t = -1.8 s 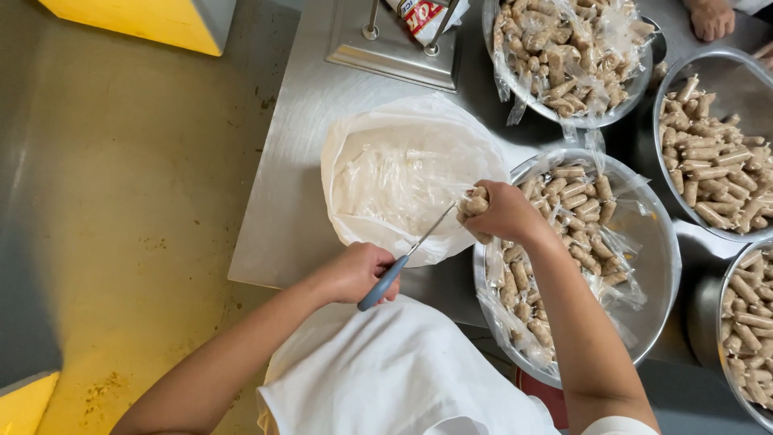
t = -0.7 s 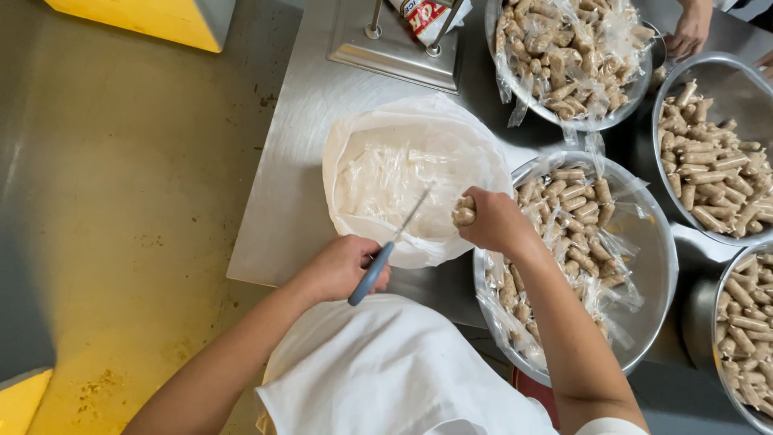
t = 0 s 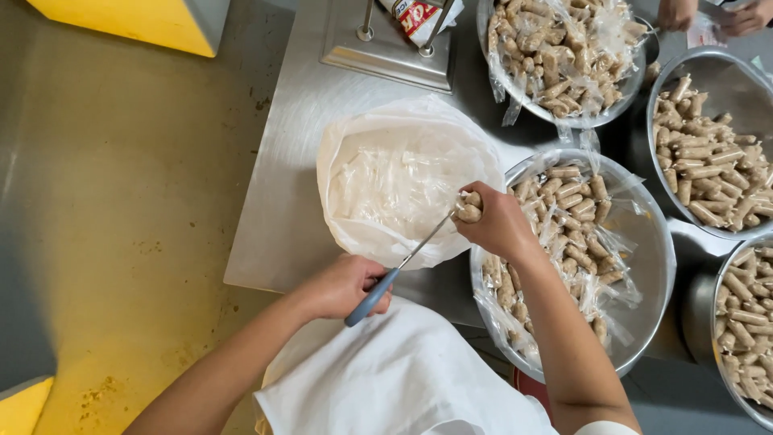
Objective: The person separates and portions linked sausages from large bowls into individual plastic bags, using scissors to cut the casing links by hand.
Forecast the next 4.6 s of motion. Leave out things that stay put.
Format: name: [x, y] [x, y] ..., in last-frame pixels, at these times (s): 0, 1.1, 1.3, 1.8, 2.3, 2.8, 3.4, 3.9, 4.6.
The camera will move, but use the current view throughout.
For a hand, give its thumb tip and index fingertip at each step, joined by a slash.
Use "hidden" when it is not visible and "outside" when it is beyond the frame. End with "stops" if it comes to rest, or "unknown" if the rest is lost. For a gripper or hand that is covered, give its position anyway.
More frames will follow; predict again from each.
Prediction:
blue-handled scissors: [394, 273] [428, 280] [433, 280] [431, 270] [430, 270] [425, 264] [418, 258] [417, 268] [392, 268]
bunch of small sausages: [469, 208] [494, 169] [492, 169] [489, 177] [487, 182] [481, 186] [481, 186] [490, 188] [472, 211]
left hand: [386, 307]/[384, 303] [438, 304]/[437, 311] [446, 302]/[444, 309] [441, 292]/[448, 306] [435, 296]/[444, 309] [435, 287]/[438, 299] [432, 277]/[426, 286] [429, 285]/[424, 292] [388, 302]/[385, 296]
right hand: [460, 227]/[460, 199] [507, 157]/[497, 151] [506, 160]/[495, 144] [497, 170]/[501, 155] [494, 174]/[505, 159] [492, 177]/[497, 161] [493, 174]/[486, 163] [497, 171]/[497, 176] [454, 229]/[453, 194]

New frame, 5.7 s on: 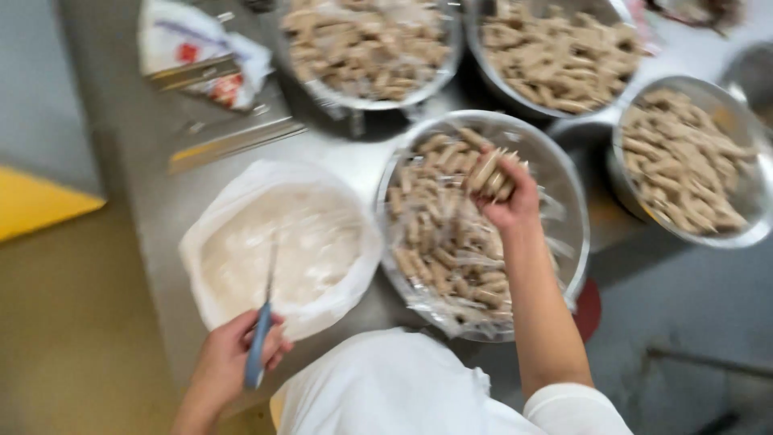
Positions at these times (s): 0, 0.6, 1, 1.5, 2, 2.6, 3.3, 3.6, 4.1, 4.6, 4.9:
blue-handled scissors: [265, 315] [311, 229] [304, 235] [326, 259] [320, 284] [326, 280] [316, 285] [311, 283] [342, 321] [315, 336] [310, 342]
bunch of small sausages: hidden hidden hidden hidden hidden [465, 186] [529, 178] [500, 178] [397, 216] [354, 250] [346, 254]
left hand: [281, 330]/[285, 325] [311, 255]/[309, 227] [305, 268]/[303, 235] [308, 293]/[315, 258] [309, 308]/[311, 282] [320, 307]/[319, 279] [313, 309]/[310, 282] [320, 308]/[308, 286] [352, 353]/[340, 338] [325, 364]/[318, 369] [320, 370]/[312, 369]
right hand: [505, 166]/[493, 155] [528, 136]/[538, 120] [435, 174]/[433, 168] [427, 203]/[418, 196] [500, 223]/[495, 203] [477, 195]/[472, 176] [524, 186]/[538, 171] [504, 193]/[508, 173] [390, 245]/[380, 215] [357, 280]/[342, 243] [348, 283]/[339, 251]

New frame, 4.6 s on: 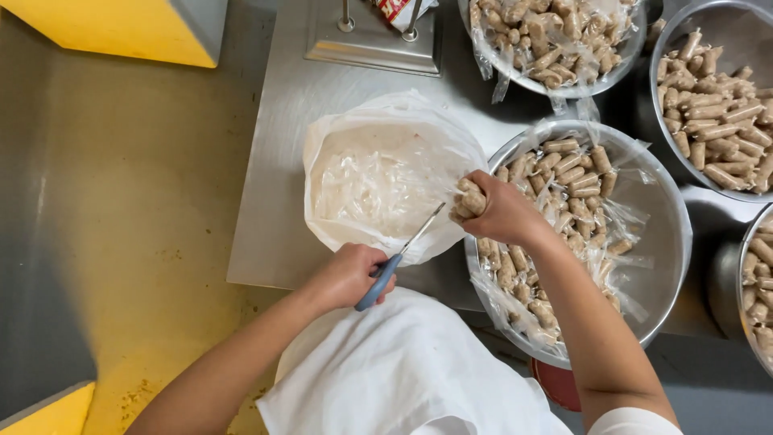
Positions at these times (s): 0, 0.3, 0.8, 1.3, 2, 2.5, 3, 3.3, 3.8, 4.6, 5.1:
blue-handled scissors: [395, 260] [390, 262] [381, 257] [377, 264] [417, 282] [428, 268] [428, 268] [424, 268] [420, 269] [405, 254] [396, 255]
bunch of small sausages: [470, 201] [459, 201] [453, 207] [450, 210] [478, 165] [477, 170] [471, 172] [476, 173] [474, 173] [472, 176] [467, 180]
left hand: [394, 288]/[384, 290] [390, 290]/[378, 287] [383, 286]/[377, 286] [376, 295]/[376, 293] [424, 308]/[429, 316] [440, 284]/[439, 298] [438, 287]/[438, 299] [436, 287]/[432, 293] [434, 288]/[430, 297] [418, 269]/[419, 280] [406, 281]/[404, 277]
right hand: [460, 229]/[459, 190] [449, 228]/[451, 196] [449, 237]/[447, 208] [449, 240]/[449, 214] [478, 161]/[470, 145] [483, 160]/[480, 143] [482, 163]/[476, 148] [489, 160]/[479, 152] [476, 163]/[476, 169] [478, 165]/[480, 169] [442, 185]/[461, 188]

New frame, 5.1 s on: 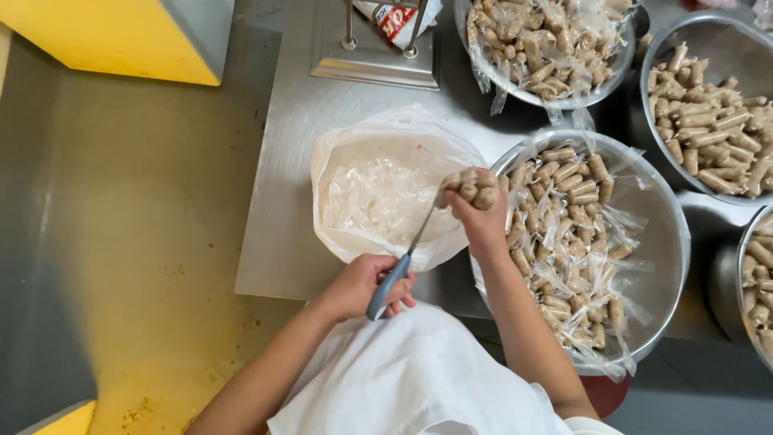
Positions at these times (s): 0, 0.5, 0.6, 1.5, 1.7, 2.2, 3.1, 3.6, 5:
blue-handled scissors: [403, 262] [388, 214] [400, 189] [411, 182] [424, 179] [343, 178] [376, 184] [374, 188] [412, 197]
bunch of small sausages: [471, 188] [449, 206] [442, 212] [736, 245] outside outside hidden hidden hidden
bunch of small sausages: hidden hidden hidden hidden hidden hidden hidden [607, 182] [583, 196]
left hand: [414, 287]/[412, 284] [403, 239]/[398, 219] [418, 216]/[403, 182] [427, 208]/[417, 192] [440, 202]/[428, 190] [362, 195]/[352, 187] [385, 205]/[368, 188] [385, 210]/[367, 191] [426, 223]/[416, 196]
right hand: [446, 193]/[465, 196] [431, 217]/[438, 180] [425, 226]/[429, 185] [753, 237]/[748, 239] outside outside [589, 194]/[581, 177] [602, 199]/[615, 191] [563, 208]/[581, 202]

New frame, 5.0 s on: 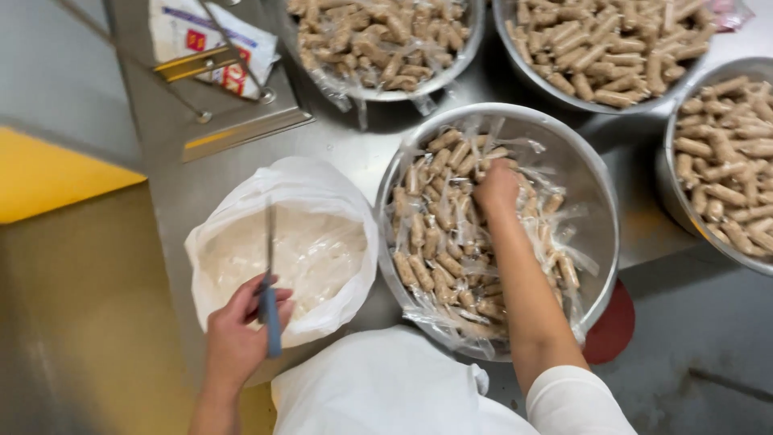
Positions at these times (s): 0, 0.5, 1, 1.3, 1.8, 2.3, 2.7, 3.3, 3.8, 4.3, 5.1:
blue-handled scissors: [268, 288] [273, 276] [291, 319] [281, 330] [276, 338] [281, 336] [281, 345] [270, 348] [291, 367] [288, 372] [291, 360]
bunch of small sausages: [493, 167] [483, 175] [350, 236] [330, 243] [326, 257] [318, 266] [319, 262] [320, 280] [330, 205] [332, 212] [333, 211]
left hand: [293, 308]/[276, 282] [275, 302]/[263, 277] [296, 356]/[286, 345] [287, 357]/[276, 357] [279, 369]/[279, 372] [284, 366]/[283, 367] [282, 379]/[282, 374] [282, 369]/[284, 373] [304, 392]/[316, 387] [302, 396]/[311, 397] [304, 380]/[314, 379]
right hand: [479, 187]/[494, 173] [459, 194]/[478, 166] [343, 265]/[340, 229] [332, 272]/[329, 240] [332, 281]/[329, 254] [323, 296]/[319, 269] [325, 292]/[324, 267] [328, 305]/[327, 280] [322, 197]/[322, 189] [341, 198]/[326, 188] [340, 202]/[327, 191]

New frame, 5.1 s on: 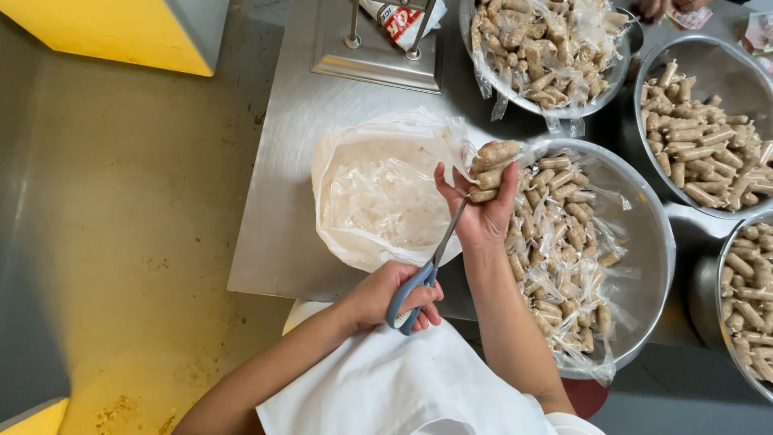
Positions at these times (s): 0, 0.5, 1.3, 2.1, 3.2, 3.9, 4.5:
blue-handled scissors: [426, 272] [425, 268] [421, 268] [419, 277] [392, 261] [405, 260] [396, 257]
bunch of small sausages: [493, 169] [483, 176] [479, 186] [483, 186] [463, 189] [460, 195] [483, 194]
left hand: [438, 293]/[438, 297] [440, 285]/[440, 295] [436, 288]/[433, 295] [431, 299]/[430, 303] [404, 274]/[405, 286] [417, 276]/[418, 288] [411, 274]/[408, 273]
right hand: [512, 163]/[492, 151] [504, 168]/[485, 155] [496, 177]/[479, 165] [504, 183]/[486, 166] [462, 183]/[462, 177] [469, 186]/[461, 175] [499, 186]/[482, 171]

